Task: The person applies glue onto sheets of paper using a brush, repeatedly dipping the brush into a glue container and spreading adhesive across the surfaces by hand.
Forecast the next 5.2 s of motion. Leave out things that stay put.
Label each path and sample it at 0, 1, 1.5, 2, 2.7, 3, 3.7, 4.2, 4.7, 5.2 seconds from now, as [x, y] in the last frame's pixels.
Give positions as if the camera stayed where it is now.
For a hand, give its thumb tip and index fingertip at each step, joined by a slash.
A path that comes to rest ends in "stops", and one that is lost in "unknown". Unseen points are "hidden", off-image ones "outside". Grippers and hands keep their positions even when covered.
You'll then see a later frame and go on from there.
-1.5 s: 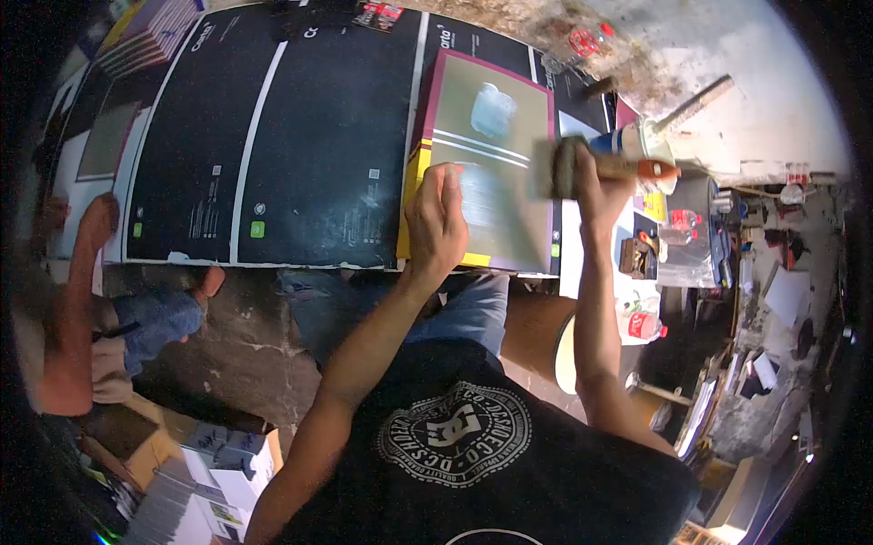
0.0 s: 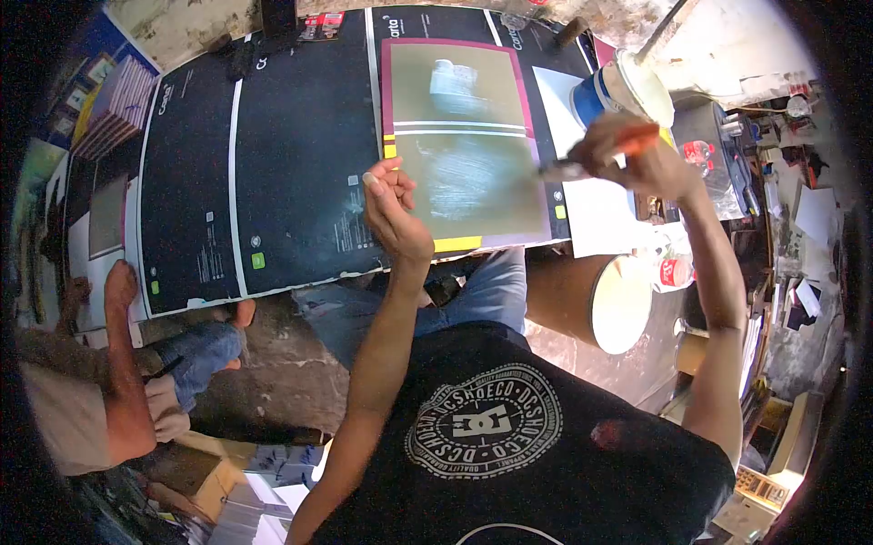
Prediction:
wide paintbrush with orange-tipped handle: [600, 154] [567, 80] [587, 133] [518, 171] [523, 196] [590, 236] [625, 141] [646, 190] [504, 189] [554, 134]
left hand: [371, 178]/[401, 162] [398, 167]/[421, 167] [396, 169]/[416, 171] [361, 192]/[404, 182] [350, 199]/[397, 179] [355, 195]/[402, 177] [375, 182]/[414, 180] [375, 182]/[411, 174] [352, 194]/[398, 180] [380, 178]/[418, 179]
right hand: [595, 173]/[593, 157] [540, 69]/[549, 77] [580, 122]/[588, 134] [503, 165]/[513, 175] [523, 209]/[518, 193] [584, 248]/[585, 240] [616, 127]/[635, 109] [647, 177]/[646, 178] [493, 186]/[507, 183] [558, 135]/[557, 120]

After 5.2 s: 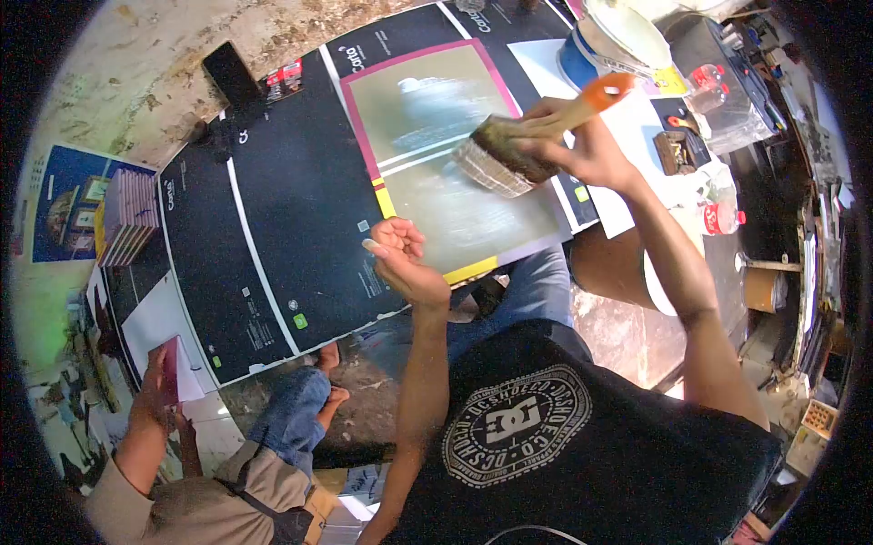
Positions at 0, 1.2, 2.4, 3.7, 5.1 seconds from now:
wide paintbrush with orange-tipped handle: [535, 132] [487, 63] [388, 53] [513, 107] [727, 170]
left hand: [365, 244]/[409, 224] [387, 232]/[418, 222] [387, 232]/[429, 224] [396, 209]/[428, 212] [547, 88]/[496, 87]
right hand: [538, 133]/[534, 113] [495, 57]/[478, 42] [394, 43]/[377, 35] [529, 122]/[513, 113] [729, 171]/[727, 163]

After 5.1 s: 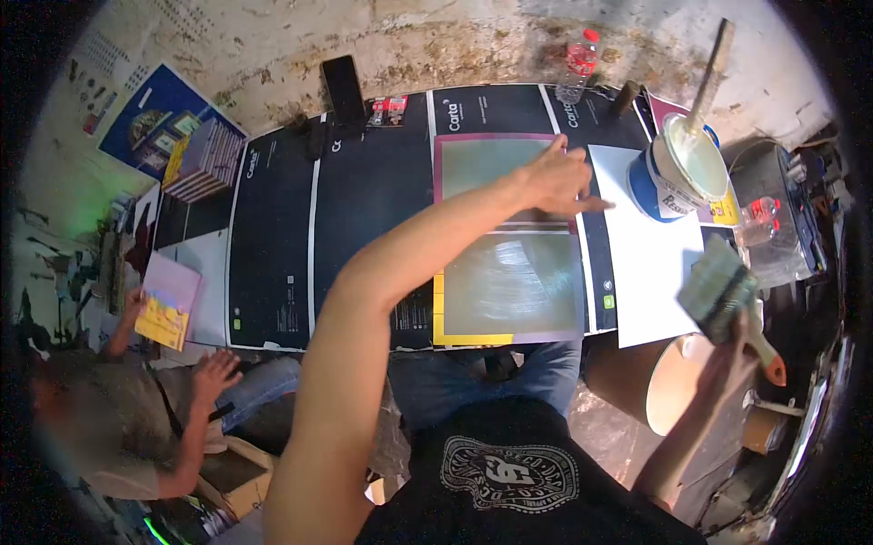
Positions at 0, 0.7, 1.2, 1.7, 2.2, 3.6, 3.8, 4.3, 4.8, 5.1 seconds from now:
wide paintbrush with orange-tipped handle: [737, 311] [435, 207] [469, 207] [443, 287] [444, 335] [431, 371] [457, 371] [473, 375] [513, 386] [540, 273]
left hand: [603, 205]/[563, 189] [520, 112]/[495, 143] [523, 123]/[501, 137] [533, 127]/[503, 133] [534, 128]/[500, 128] [528, 126]/[491, 140] [533, 131]/[494, 147] [519, 130]/[497, 126] [511, 132]/[489, 135] [512, 130]/[488, 133]
right hand: [737, 312]/[740, 304] [429, 210]/[414, 188] [471, 234]/[461, 211] [459, 302]/[439, 277] [460, 339]/[441, 316] [444, 372]/[429, 353] [468, 378]/[450, 356] [485, 373]/[470, 354] [526, 380]/[506, 362] [547, 290]/[527, 269]

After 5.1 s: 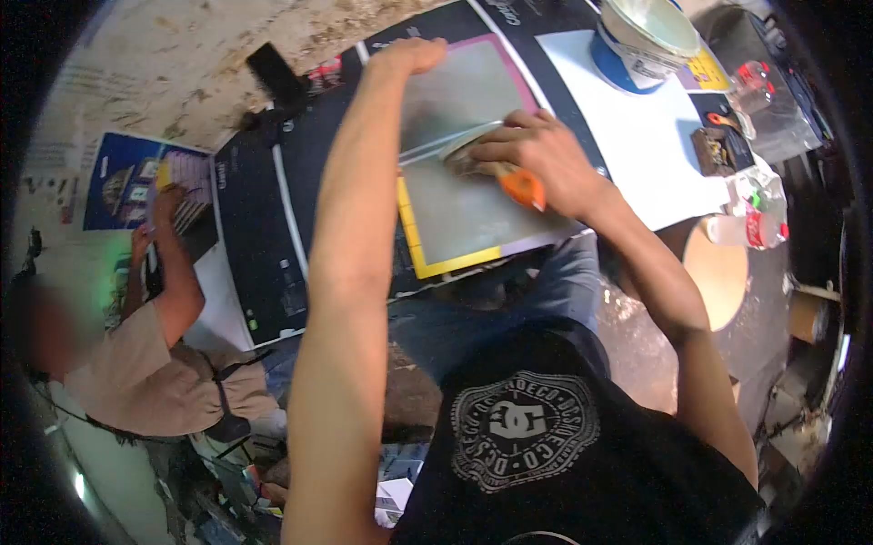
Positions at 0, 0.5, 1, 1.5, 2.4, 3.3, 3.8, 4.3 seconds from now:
wide paintbrush with orange-tipped handle: [494, 166] [522, 170] [550, 169] [603, 264] [691, 217] [776, 237] [405, 53] [716, 19]
grey book cover board with pink and yellow edges: [469, 144] [469, 144] [469, 144] [469, 144] [469, 144] [469, 144] [445, 146] [377, 182]
left hand: [437, 42]/[419, 55] [431, 45]/[420, 58] [439, 49]/[411, 59] [434, 48]/[416, 59] [425, 262]/[414, 239] [399, 154]/[377, 152] [378, 153]/[376, 159] [317, 201]/[317, 200]
right hand: [509, 184]/[477, 167] [538, 188]/[514, 166] [570, 184]/[544, 163] [618, 264]/[595, 246] [672, 204]/[678, 201] [777, 222]/[776, 219] [398, 44]/[422, 50] [709, 18]/[711, 14]

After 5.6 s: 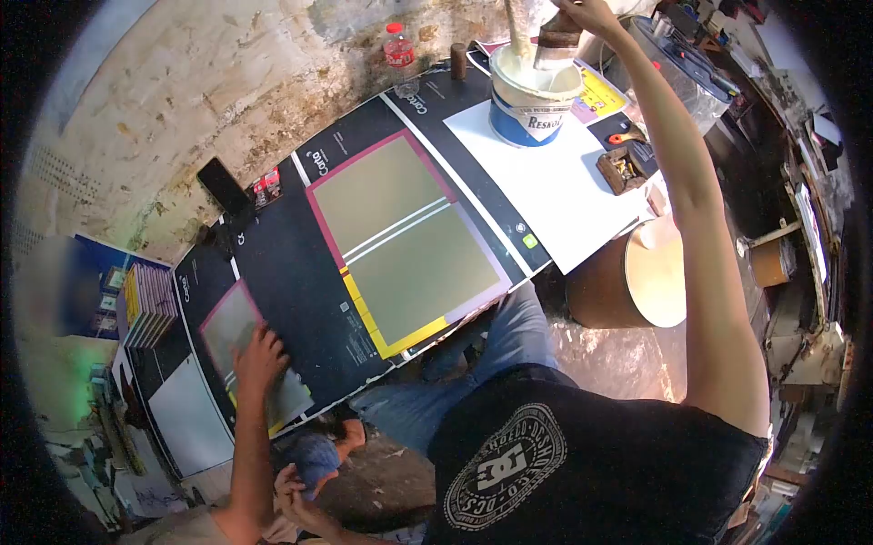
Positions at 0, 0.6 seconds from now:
wide paintbrush with orange-tipped handle: [563, 23] [488, 2]
left hand: [269, 358]/[264, 346] [317, 403]/[306, 389]
right hand: [556, 9]/[560, 13] [458, 3]/outside

